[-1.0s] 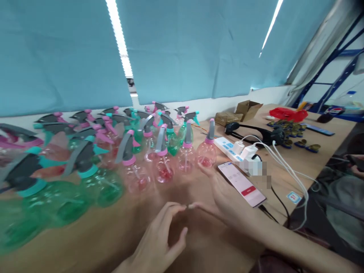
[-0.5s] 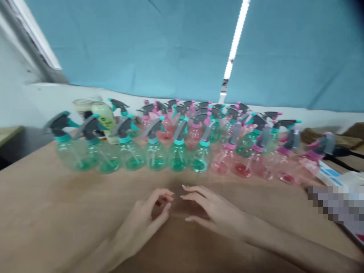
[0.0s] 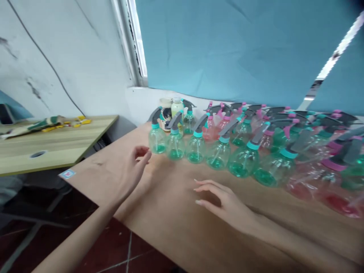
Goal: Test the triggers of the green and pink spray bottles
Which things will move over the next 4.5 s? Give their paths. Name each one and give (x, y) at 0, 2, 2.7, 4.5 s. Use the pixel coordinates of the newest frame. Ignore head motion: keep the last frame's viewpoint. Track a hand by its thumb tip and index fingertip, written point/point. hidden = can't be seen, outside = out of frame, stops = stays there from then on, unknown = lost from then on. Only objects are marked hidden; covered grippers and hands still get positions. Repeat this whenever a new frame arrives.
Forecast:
green spray bottle with grey trigger: (158, 136) (278, 200) (297, 202) (279, 192)
left hand: (152, 151)/(149, 151) (338, 199)/(308, 163) outside (314, 184)/(322, 177)
right hand: (200, 203)/(196, 193) (279, 235)/(274, 184) (307, 242)/(294, 182) (317, 229)/(299, 200)

